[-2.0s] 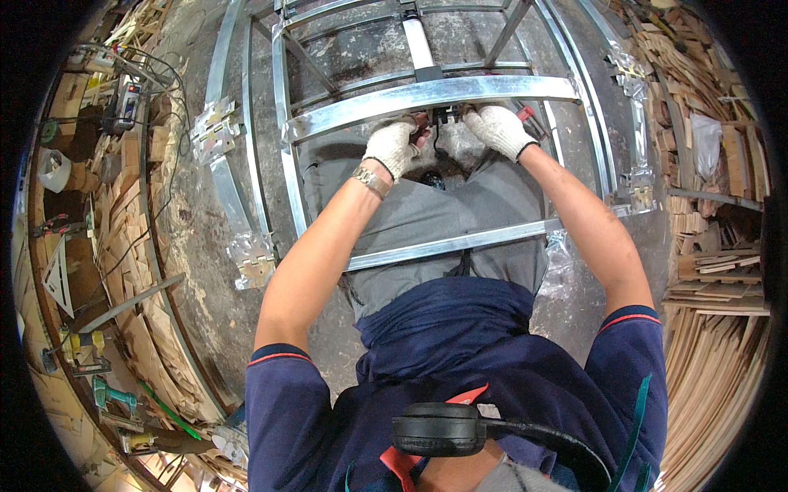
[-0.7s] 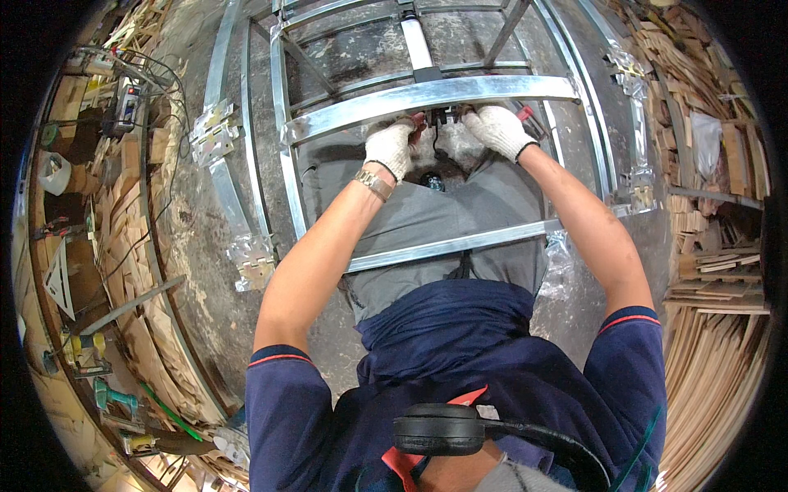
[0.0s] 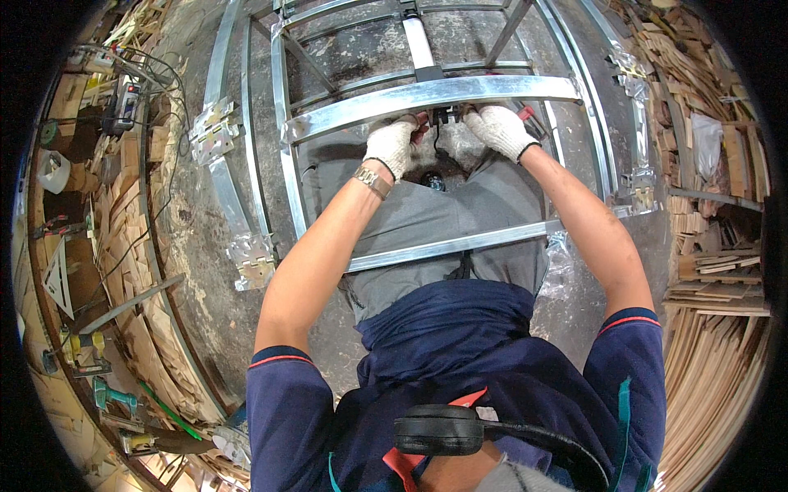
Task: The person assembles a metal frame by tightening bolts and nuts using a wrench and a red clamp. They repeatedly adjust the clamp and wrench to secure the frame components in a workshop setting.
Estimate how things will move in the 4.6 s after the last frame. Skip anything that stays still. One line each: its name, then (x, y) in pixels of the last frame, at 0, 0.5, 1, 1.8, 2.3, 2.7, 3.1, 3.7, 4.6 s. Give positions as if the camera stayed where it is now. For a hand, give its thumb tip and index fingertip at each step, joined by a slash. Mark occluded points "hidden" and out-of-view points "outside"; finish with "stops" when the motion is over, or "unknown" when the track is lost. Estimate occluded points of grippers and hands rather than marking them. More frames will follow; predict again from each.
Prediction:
left hand: (415, 118)/(419, 111) (413, 119)/(413, 109) (413, 117)/(418, 111) (411, 118)/(412, 108) (411, 117)/(412, 106) (411, 120)/(411, 109) (408, 122)/(410, 116) (403, 123)/(403, 121) (404, 156)/(389, 153)
right hand: (464, 116)/(477, 122) (462, 116)/(477, 121) (462, 117)/(476, 122) (461, 118)/(477, 125) (462, 117)/(477, 125) (465, 118)/(477, 124) (463, 118)/(468, 115) (510, 129)/(519, 137) (526, 132)/(536, 123)

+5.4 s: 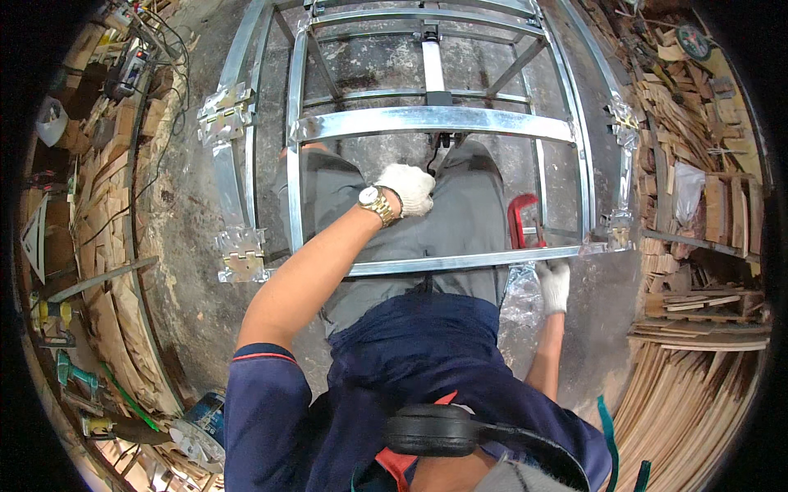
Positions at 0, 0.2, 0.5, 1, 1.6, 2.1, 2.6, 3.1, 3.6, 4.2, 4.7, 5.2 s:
red C-clamp: (516, 226) (526, 297) (552, 350) (475, 247) (457, 196) (457, 196) (465, 192) (465, 199) (463, 197) (460, 194) (471, 193) (479, 187)
left hand: (424, 200)/(420, 193) (428, 215)/(422, 204) (434, 226)/(436, 205) (435, 193)/(445, 197) (412, 168)/(422, 174) (415, 166)/(423, 170) (421, 167)/(429, 169) (421, 172)/(428, 173) (421, 169)/(428, 169) (415, 166)/(424, 168) (423, 168)/(432, 172) (426, 160)/(436, 165)
right hand: (541, 261)/(540, 258) (566, 325)/(563, 321) (609, 383)/(621, 377) (582, 187)/(554, 214) (524, 162)/(517, 158) (507, 177)/(502, 170) (513, 168)/(515, 160) (510, 179)/(513, 173) (510, 178)/(510, 171) (507, 169)/(510, 158) (510, 168)/(513, 160) (516, 158)/(523, 153)

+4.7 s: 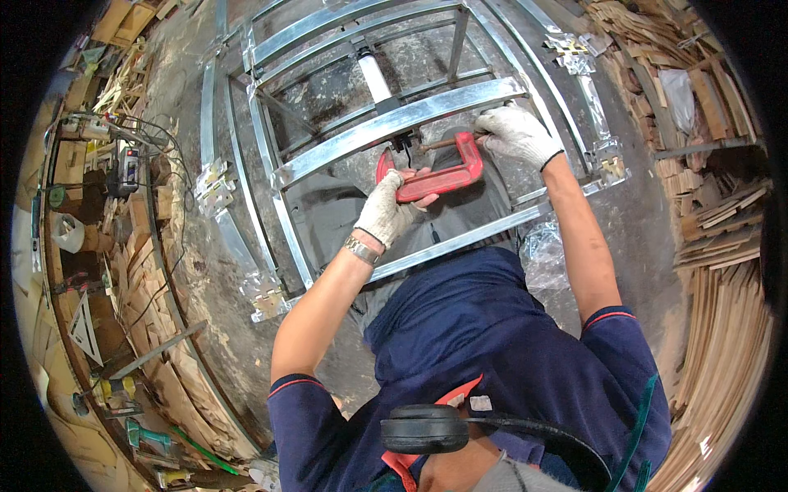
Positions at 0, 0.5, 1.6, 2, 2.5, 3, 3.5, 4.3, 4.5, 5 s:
red C-clamp: (437, 181) (440, 173) (436, 177) (437, 172) (436, 163) stops
right hand: (482, 142)/(484, 133) (483, 131)/(488, 123) (483, 118)/(475, 124) (484, 112)/(479, 114) (483, 108)/(475, 107) (499, 99)/(489, 96) (500, 96)/(492, 89) (496, 100)/(488, 96) (491, 102)/(483, 98) (491, 103)/(482, 99)

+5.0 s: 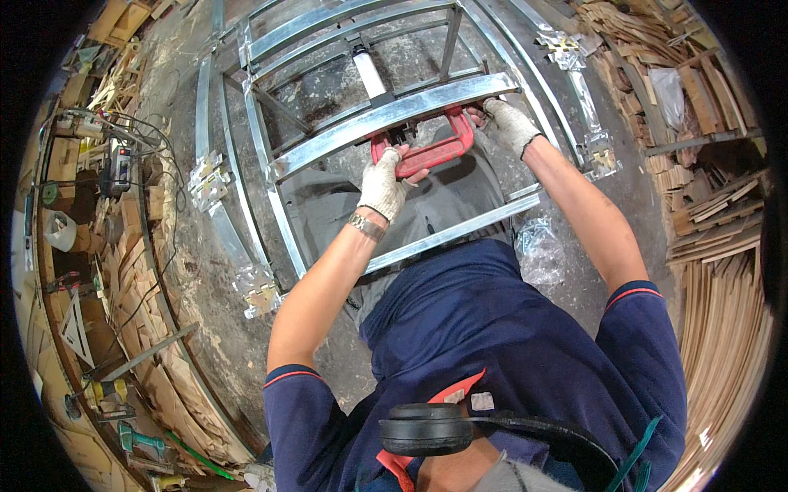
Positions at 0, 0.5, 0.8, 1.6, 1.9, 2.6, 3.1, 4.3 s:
red C-clamp: (432, 155) (431, 155) (429, 157) (431, 157) (431, 155) (428, 152) (424, 146) (441, 169)
left hand: (396, 146)/(401, 145) (398, 145)/(397, 144) (397, 147)/(399, 145) (399, 146)/(395, 147) (399, 146)/(397, 147) (384, 142)/(393, 142) (385, 139)/(384, 140) (407, 159)/(413, 166)
right hand: (484, 100)/(474, 96) (478, 99)/(471, 96) (476, 100)/(469, 101) (475, 102)/(469, 100) (477, 104)/(474, 104) (472, 105)/(467, 105) (470, 103)/(461, 101) (467, 106)/(462, 109)

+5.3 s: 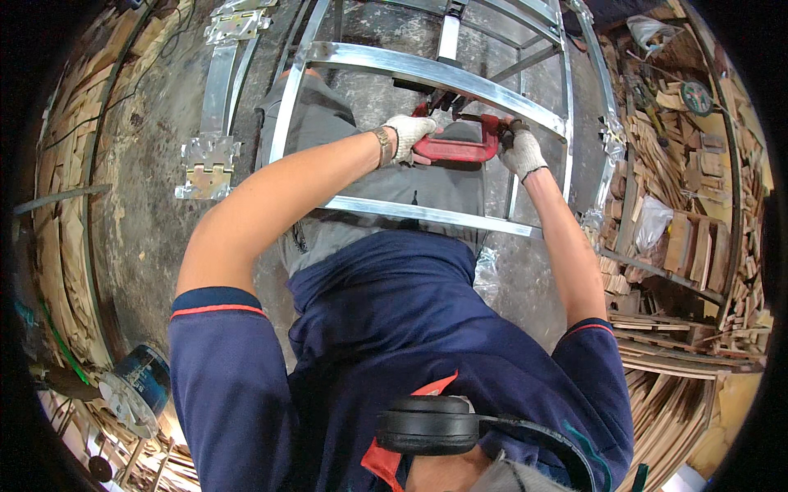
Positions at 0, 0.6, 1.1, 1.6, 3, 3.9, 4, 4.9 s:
left hand: (437, 128)/(439, 130) (439, 129)/(438, 132) (440, 129)/(439, 131) (440, 140)/(437, 140) (430, 128)/(421, 131) (440, 143)/(429, 145) (441, 142)/(428, 144) (438, 126)/(426, 132)

